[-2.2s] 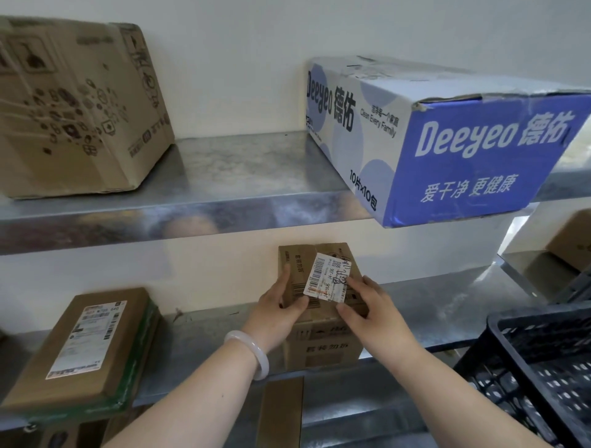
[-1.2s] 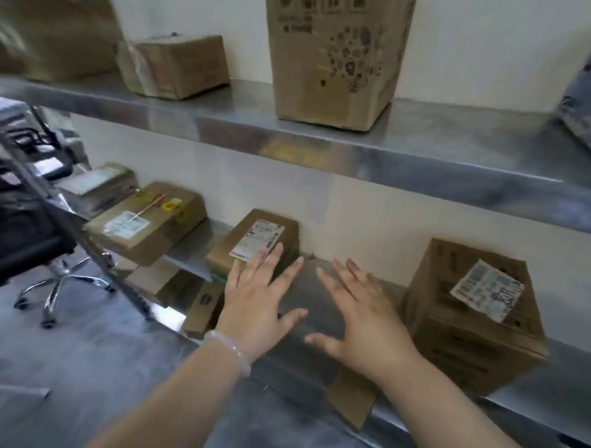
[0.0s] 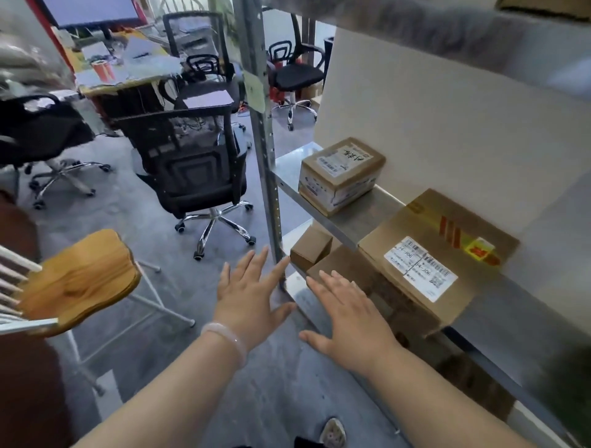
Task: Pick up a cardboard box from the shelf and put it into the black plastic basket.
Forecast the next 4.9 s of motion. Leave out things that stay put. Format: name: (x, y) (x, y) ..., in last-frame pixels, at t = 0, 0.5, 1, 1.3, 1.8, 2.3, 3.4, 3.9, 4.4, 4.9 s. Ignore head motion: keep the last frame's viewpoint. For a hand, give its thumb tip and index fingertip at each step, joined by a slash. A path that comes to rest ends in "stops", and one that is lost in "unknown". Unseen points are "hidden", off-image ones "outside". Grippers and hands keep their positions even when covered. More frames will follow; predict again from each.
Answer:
small cardboard box with blue note: (311, 247) (311, 247) (311, 247) (311, 247) (311, 244) (296, 236) (298, 265) (311, 418) hidden hidden
left hand: (295, 298)/(285, 250) (269, 249)/(273, 218) (269, 249)/(279, 230) (281, 256)/(289, 240) (299, 252)/(303, 237) (295, 248)/(290, 243) (283, 260)/(296, 250) (296, 407)/(341, 374) unknown
right hand: (298, 328)/(308, 271) (271, 270)/(293, 240) (278, 252)/(300, 244) (293, 250)/(310, 242) (306, 248)/(329, 250) (292, 242)/(298, 235) (298, 285)/(317, 275) outside unknown

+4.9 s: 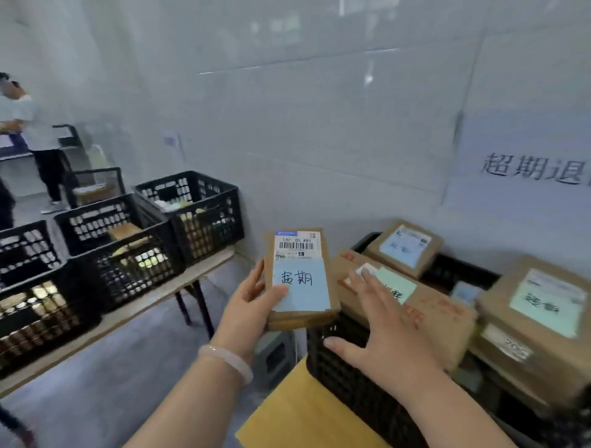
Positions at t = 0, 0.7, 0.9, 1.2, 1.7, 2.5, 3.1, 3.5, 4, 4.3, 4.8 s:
small cardboard box with blue note: (300, 277) (406, 266) (413, 264) (421, 261) (452, 247) (465, 260) (458, 270) (458, 270) hidden hidden hidden
left hand: (284, 289)/(267, 261) (391, 257)/(396, 243) (397, 253)/(398, 234) (411, 250)/(415, 231) (452, 247)/(442, 219) (464, 246)/(461, 234) (424, 269)/(423, 239) (272, 336)/(258, 286) outside unknown
right hand: (325, 342)/(358, 268) (407, 335)/(465, 281) (408, 324)/(466, 271) (423, 317)/(480, 263) (452, 301)/(505, 248) (469, 293)/(515, 247) (429, 297)/(465, 246) (275, 370)/(281, 296) outside unknown

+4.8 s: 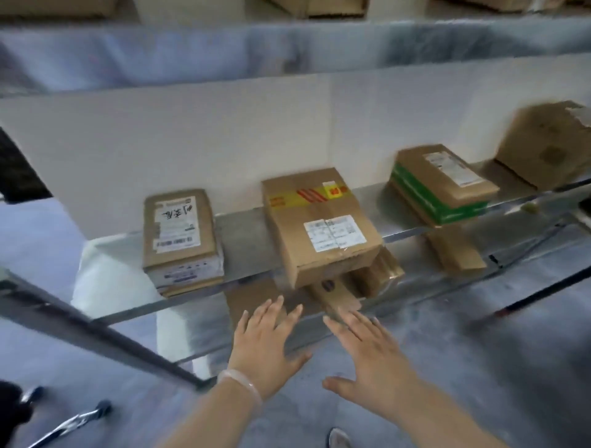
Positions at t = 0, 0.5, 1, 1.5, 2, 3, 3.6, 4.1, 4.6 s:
wide plain cardboard box with white label: (252, 298) (252, 298) (252, 298) (250, 313) (236, 319) (215, 330) (228, 314) (229, 322) (229, 322)
left hand: (310, 346)/(300, 299) (266, 344)/(245, 318) (255, 333)/(240, 315) (248, 331)/(233, 317) (252, 324)/(225, 330) (211, 339)/(181, 341) (224, 335)/(196, 320) (283, 329)/(259, 303) (352, 321)/(329, 299)
right hand: (321, 377)/(323, 310) (288, 348)/(285, 308) (271, 318)/(280, 294) (268, 321)/(270, 302) (255, 326)/(254, 310) (241, 343)/(237, 319) (249, 330)/(253, 302) (297, 335)/(303, 301) (366, 326)/(371, 296)

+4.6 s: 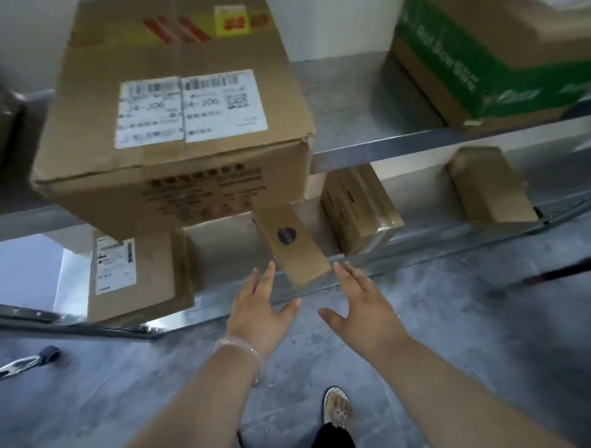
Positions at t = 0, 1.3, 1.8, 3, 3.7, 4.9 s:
long cardboard box with round blue logo and blue note: (290, 243) (301, 238) (302, 239) (504, 348) hidden hidden
left hand: (299, 294)/(269, 256) (308, 249)/(290, 233) (308, 260)/(296, 247) (477, 398)/(477, 308) unknown
right hand: (319, 304)/(336, 257) (334, 254)/(336, 235) (323, 257)/(314, 244) (503, 419)/(577, 366) unknown

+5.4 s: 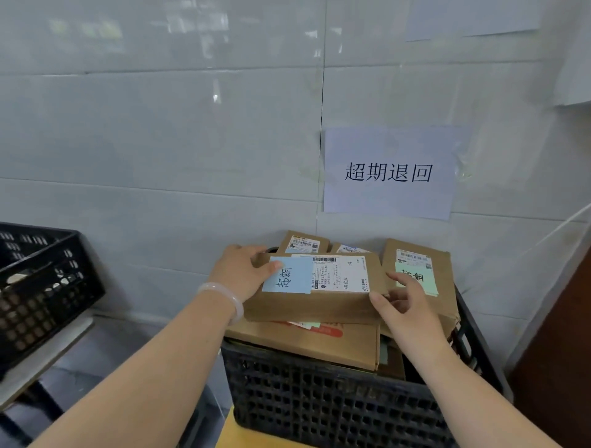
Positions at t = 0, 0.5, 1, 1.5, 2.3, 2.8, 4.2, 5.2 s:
left hand: (277, 261)/(264, 246) (283, 270)/(264, 242) (259, 291)/(232, 243) outside unknown
right hand: (370, 292)/(384, 273) (363, 301)/(386, 263) (276, 321)/(280, 246) outside unknown

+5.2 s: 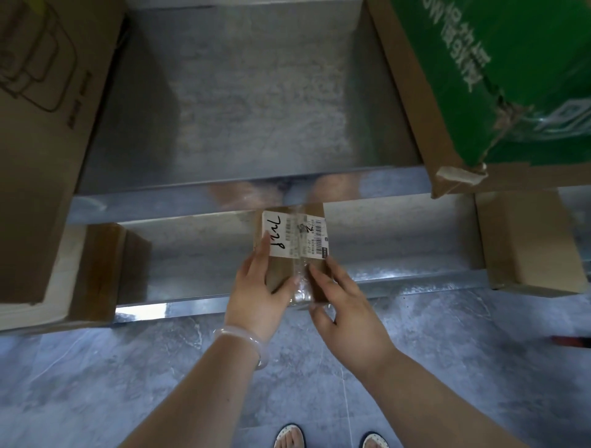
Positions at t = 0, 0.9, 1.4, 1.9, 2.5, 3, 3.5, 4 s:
taped Pop Mart cardboard box with flower drawing: (294, 254) (278, 252) stops
narrow taped cardboard box with barcode label: (531, 242) (531, 242) (531, 242) (528, 228) (526, 242) (534, 239) (487, 248) (471, 229)
left hand: (297, 275)/(270, 232) (485, 297)/(464, 236) (558, 281)/(526, 237) (567, 260)/(516, 232) (570, 271)/(500, 238) (528, 277)/(517, 236) (512, 299)/(480, 253) (492, 276)/(466, 230)
right hand: (311, 303)/(309, 262) (503, 311)/(522, 260) (583, 288)/outside (571, 281)/(577, 247) (587, 260)/(565, 247) outside/(562, 247) (517, 296)/(519, 257) (499, 285)/(506, 236)

